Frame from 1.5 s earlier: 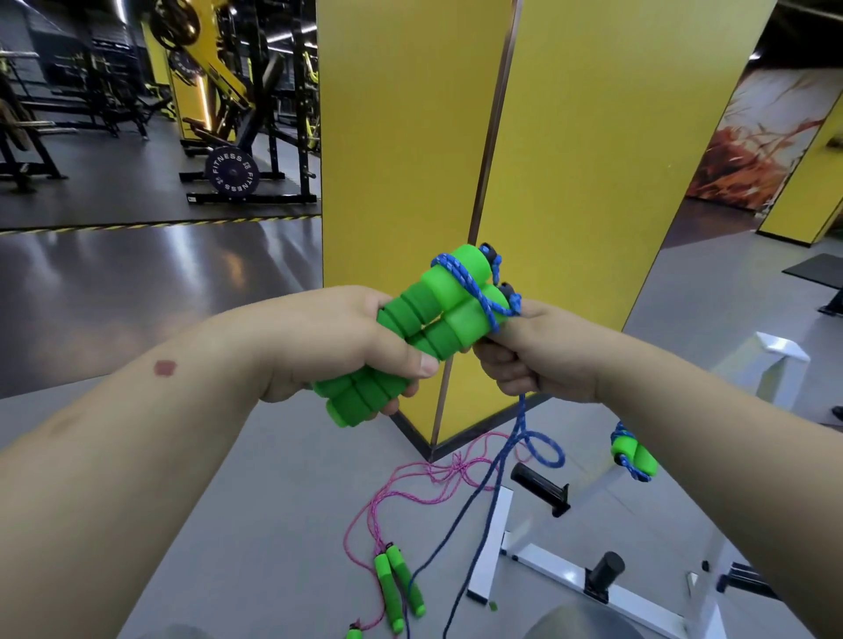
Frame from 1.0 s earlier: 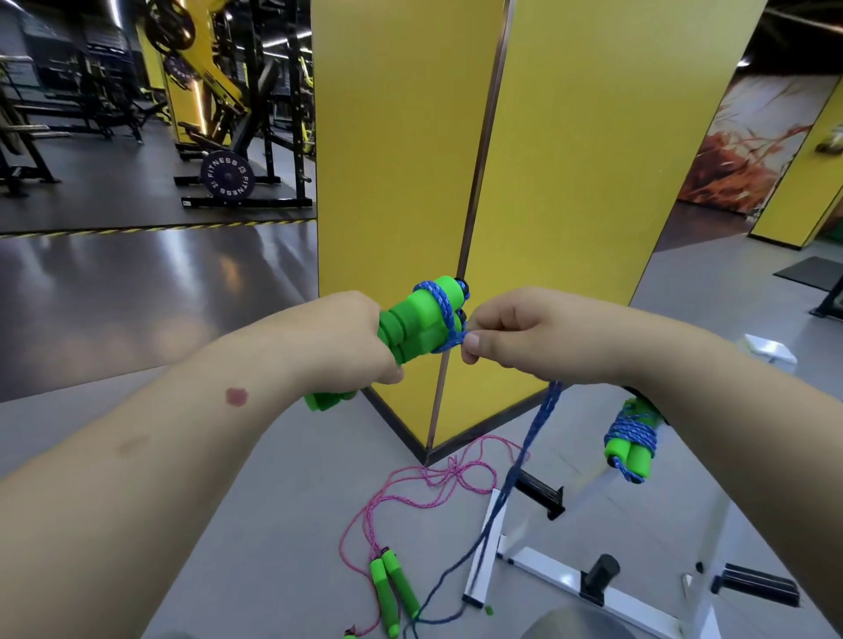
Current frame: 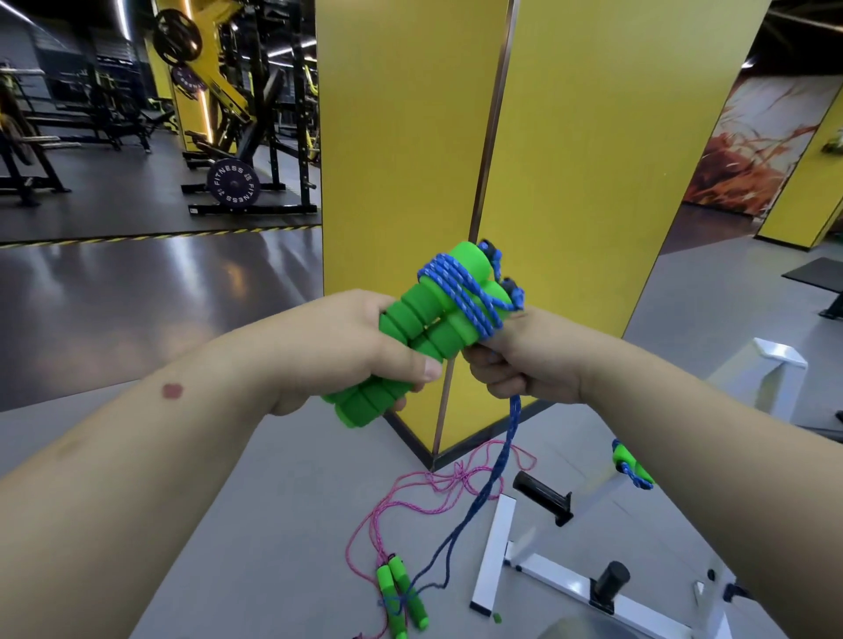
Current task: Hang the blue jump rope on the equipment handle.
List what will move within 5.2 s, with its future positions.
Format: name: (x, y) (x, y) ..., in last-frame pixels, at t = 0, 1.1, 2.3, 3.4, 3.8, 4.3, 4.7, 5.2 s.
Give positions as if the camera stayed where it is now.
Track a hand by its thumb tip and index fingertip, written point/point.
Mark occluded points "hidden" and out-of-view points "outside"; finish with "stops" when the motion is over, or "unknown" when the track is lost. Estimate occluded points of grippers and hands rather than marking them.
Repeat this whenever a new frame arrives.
blue jump rope with green handles: (428, 324) (444, 400) (419, 302) (427, 253) (416, 266) (438, 348) (470, 327) (427, 266)
left hand: (443, 386)/(433, 363) (413, 449)/(407, 411) (409, 330)/(415, 280) (410, 278)/(393, 231) (399, 289)/(394, 246) (410, 350)/(432, 305) (408, 344)/(434, 283) (405, 284)/(397, 239)
right hand: (452, 336)/(478, 354) (435, 347)/(450, 332) (453, 321)/(464, 352) (449, 298)/(453, 339) (442, 304)/(444, 337) (445, 303)/(463, 312) (470, 299)/(469, 306) (441, 311)/(436, 340)

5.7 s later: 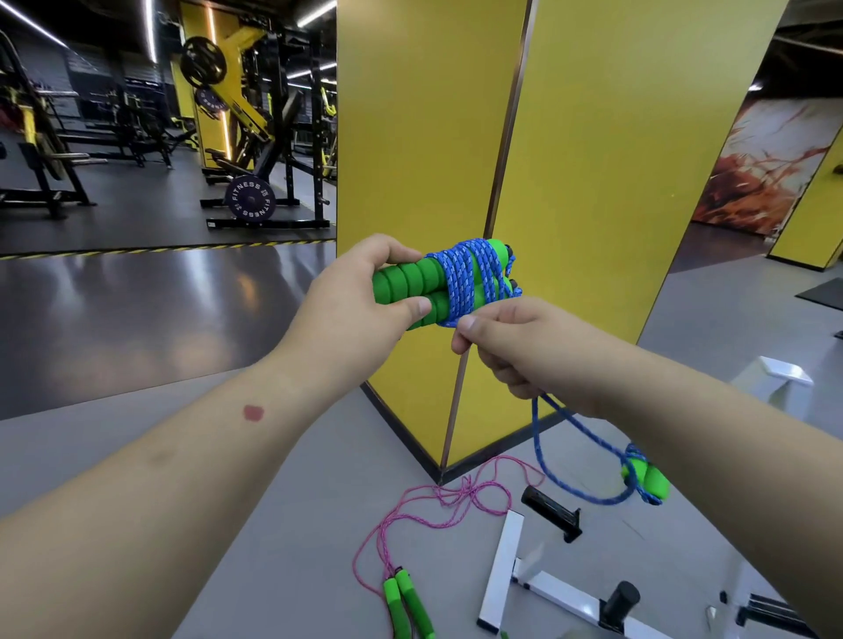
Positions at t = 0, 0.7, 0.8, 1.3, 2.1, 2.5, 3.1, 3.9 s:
blue jump rope with green handles: (445, 285) (490, 373) (496, 365) (484, 267) (452, 264) (471, 356) (484, 369) (448, 373)
left hand: (427, 298)/(424, 261) (459, 369)/(474, 330) (463, 372)/(481, 328) (447, 287)/(450, 248) (430, 283)/(408, 250) (457, 298)/(463, 253) (497, 306)/(490, 283) (513, 376)/(486, 308)
right hand: (460, 320)/(458, 356) (479, 306)/(495, 312) (492, 299)/(499, 307) (469, 324)/(468, 349) (461, 309)/(458, 318) (477, 282)/(463, 277) (502, 257)/(472, 254) (479, 259)/(462, 276)

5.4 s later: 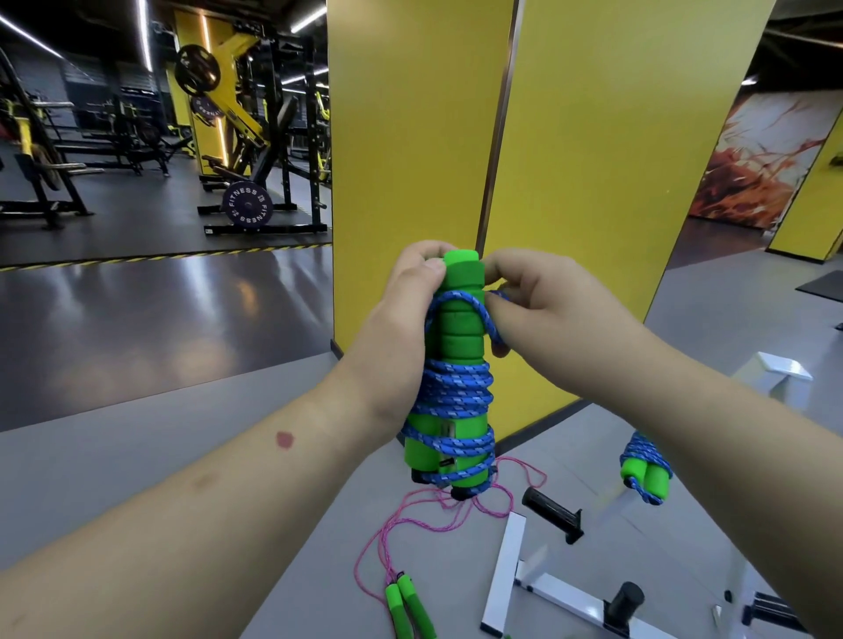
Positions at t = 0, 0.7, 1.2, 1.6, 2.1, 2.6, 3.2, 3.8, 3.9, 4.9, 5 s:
blue jump rope with green handles: (454, 375) (453, 375) (435, 396) (438, 404) (437, 410) (426, 393) (447, 410) (519, 443) (539, 445) (596, 442) (598, 439)
left hand: (438, 264)/(471, 274) (442, 246)/(468, 268) (435, 278)/(443, 304) (447, 281)/(456, 281) (445, 249)/(458, 291) (483, 277)/(445, 275) (476, 299)/(475, 282) (535, 364)/(543, 373) (555, 375)/(551, 389) (607, 401)/(605, 408) (612, 397)/(610, 403)
right hand: (479, 291)/(463, 300) (469, 285)/(464, 285) (468, 313)/(459, 316) (504, 351)/(492, 361) (529, 336)/(461, 346) (527, 316)/(477, 312) (514, 346)/(544, 318) (624, 412)/(590, 420) (629, 408)/(590, 418) (623, 392)/(630, 400) (619, 384)/(631, 392)

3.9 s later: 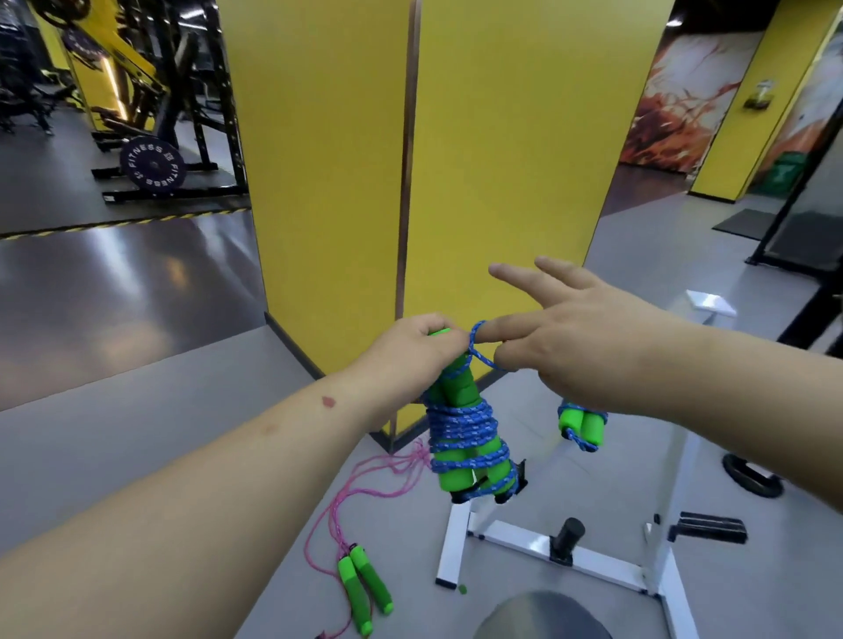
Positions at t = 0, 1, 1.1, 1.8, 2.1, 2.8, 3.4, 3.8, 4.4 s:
blue jump rope with green handles: (462, 419) (533, 397) (535, 394) (541, 375) (547, 370) (556, 372) (556, 376) (574, 386) (575, 380)
left hand: (476, 336)/(473, 353) (542, 354)/(541, 361) (547, 349)/(546, 355) (553, 336)/(555, 332) (553, 336)/(555, 329) (563, 339)/(568, 338) (561, 349)/(554, 351) (577, 373)/(577, 363) (586, 400)/(576, 367)
right hand: (558, 366)/(517, 382) (557, 343)/(565, 350) (554, 335)/(565, 342) (566, 329)/(559, 327) (568, 327)/(546, 330) (584, 334)/(562, 330) (569, 341)/(554, 338) (597, 351)/(572, 345) (614, 358)/(589, 349)

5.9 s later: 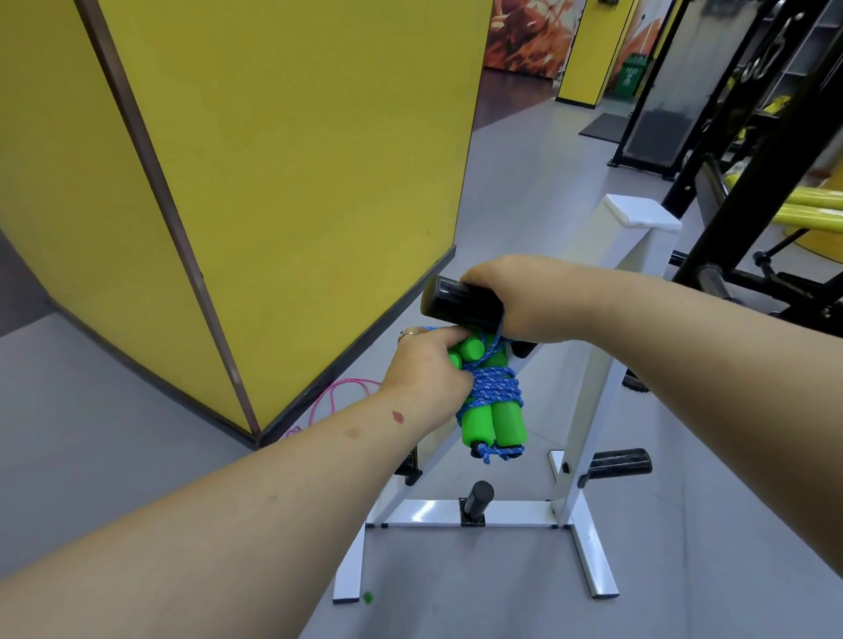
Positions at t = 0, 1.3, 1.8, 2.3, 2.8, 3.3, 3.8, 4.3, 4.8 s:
blue jump rope with green handles: (465, 353) (446, 340) (434, 336) (435, 343) (438, 343) (434, 343) (437, 345) stops
left hand: (461, 374)/(477, 328) (458, 355)/(433, 317) (451, 349)/(412, 314) (439, 363)/(444, 322) (451, 369)/(442, 355) (454, 371)/(448, 361) (453, 378)/(447, 363) (459, 376)/(451, 363) (466, 388)/(439, 355)
right hand: (505, 312)/(479, 306) (457, 310)/(459, 292) (457, 309)/(464, 292) (459, 315)/(465, 294) (452, 324)/(471, 302) (458, 317)/(476, 308) (453, 321)/(472, 304) (446, 322)/(470, 303) (464, 336)/(468, 305)

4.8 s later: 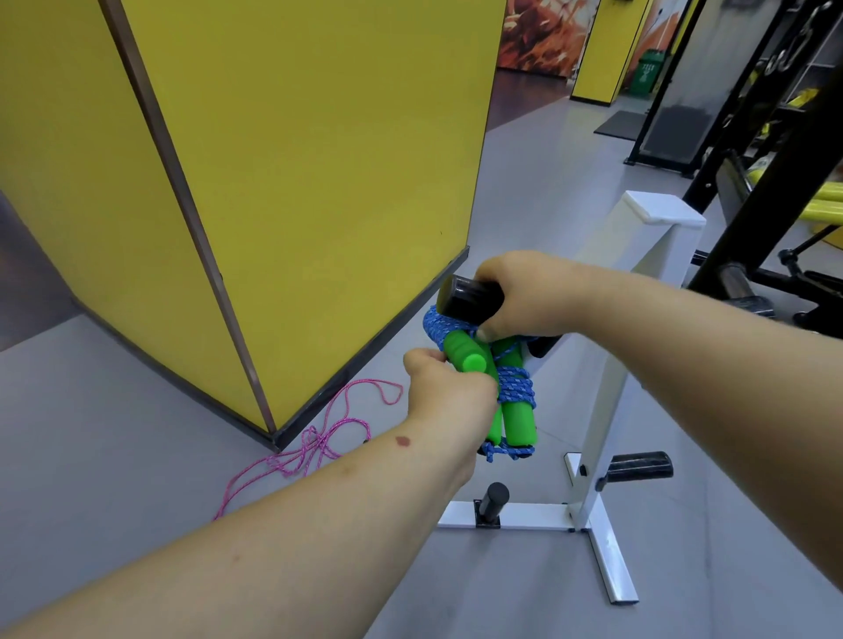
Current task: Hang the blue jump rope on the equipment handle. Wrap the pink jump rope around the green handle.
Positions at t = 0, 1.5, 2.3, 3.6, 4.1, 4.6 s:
blue jump rope with green handles: (460, 343) (464, 346) (452, 369) stops
pink jump rope with green handles: (314, 441) (314, 441) (314, 441) (236, 631) (223, 606) (129, 531)
left hand: (482, 387)/(455, 354) (443, 360)/(426, 266) (205, 451)/(196, 339) outside/(173, 588) outside/(167, 569) (119, 553)/(150, 501)
right hand: (480, 336)/(484, 304) (495, 315)/(469, 260) (268, 413)/(287, 333) outside (234, 625)/(234, 618) (97, 537)/(89, 519)

